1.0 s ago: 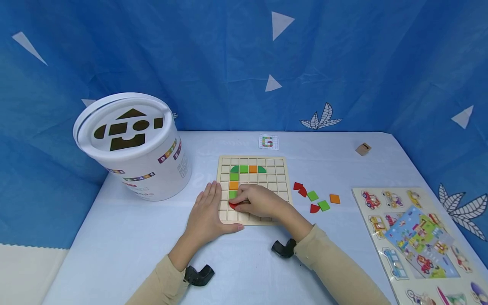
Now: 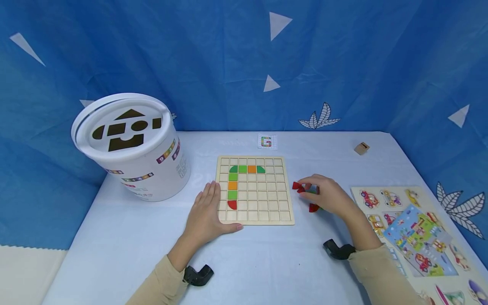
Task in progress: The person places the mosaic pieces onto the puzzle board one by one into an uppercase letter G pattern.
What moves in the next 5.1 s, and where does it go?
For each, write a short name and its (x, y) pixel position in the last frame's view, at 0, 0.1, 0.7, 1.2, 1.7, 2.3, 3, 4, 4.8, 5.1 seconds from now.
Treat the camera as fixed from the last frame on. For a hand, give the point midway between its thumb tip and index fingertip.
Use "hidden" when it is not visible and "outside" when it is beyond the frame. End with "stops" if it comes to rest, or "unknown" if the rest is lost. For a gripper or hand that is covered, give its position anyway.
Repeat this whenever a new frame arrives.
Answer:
green square tile: (313, 191) (312, 192) (311, 194) (309, 191) (275, 190) (244, 202) stops
right hand: (299, 192) (305, 192) (310, 196) (307, 192) (273, 193) (241, 204) (239, 207) (303, 194) (332, 200) (331, 199)

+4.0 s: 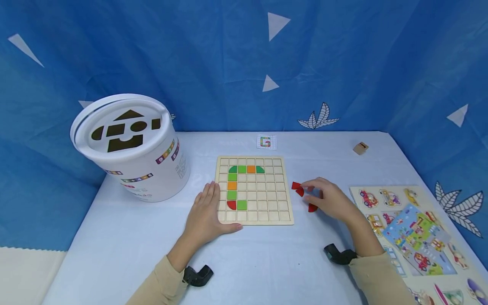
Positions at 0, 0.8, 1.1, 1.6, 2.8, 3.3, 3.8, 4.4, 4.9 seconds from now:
orange square tile: hidden (333, 197) (334, 196) (307, 190) (252, 204) stops
right hand: (302, 194) (331, 199) (330, 199) (305, 193) (248, 208) (249, 210) (281, 191) (295, 189) (295, 189)

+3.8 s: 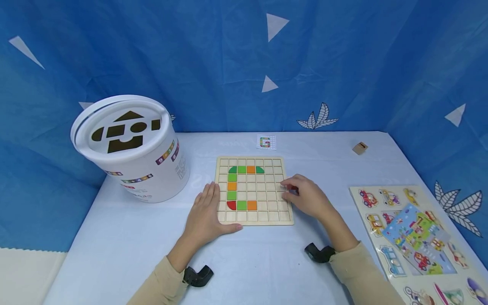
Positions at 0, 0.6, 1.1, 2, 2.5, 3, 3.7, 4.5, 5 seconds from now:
red quarter-circle tile: (295, 186) (295, 187) (294, 187) (264, 202) stops
green square tile: (321, 205) (321, 205) (321, 205) (321, 205) (321, 205) (321, 205) (322, 203) (322, 201) (301, 192)
right hand: (281, 192) (295, 189) (294, 189) (261, 206) (260, 207) (259, 210) (298, 199) (322, 204) (302, 193)

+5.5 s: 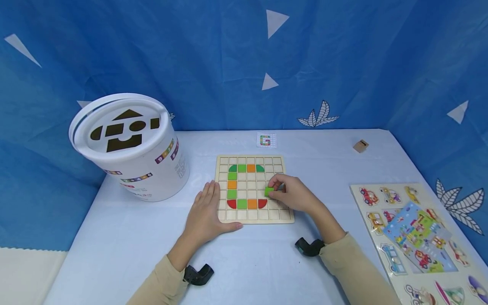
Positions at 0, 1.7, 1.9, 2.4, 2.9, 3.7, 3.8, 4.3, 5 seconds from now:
red quarter-circle tile: hidden (302, 191) (302, 191) (299, 189) (286, 185) (261, 183) stops
right hand: (268, 193) (305, 191) (304, 192) (298, 192) (284, 185) (258, 185) (258, 185) (265, 185) (310, 201)

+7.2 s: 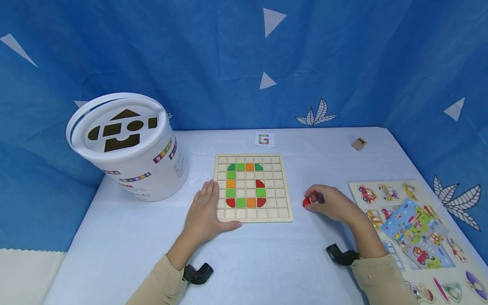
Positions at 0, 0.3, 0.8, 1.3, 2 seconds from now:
red quarter-circle tile: (307, 202) (307, 202) (303, 196) (268, 182) (251, 183)
right hand: (306, 205) (306, 205) (303, 198) (267, 184) (250, 185)

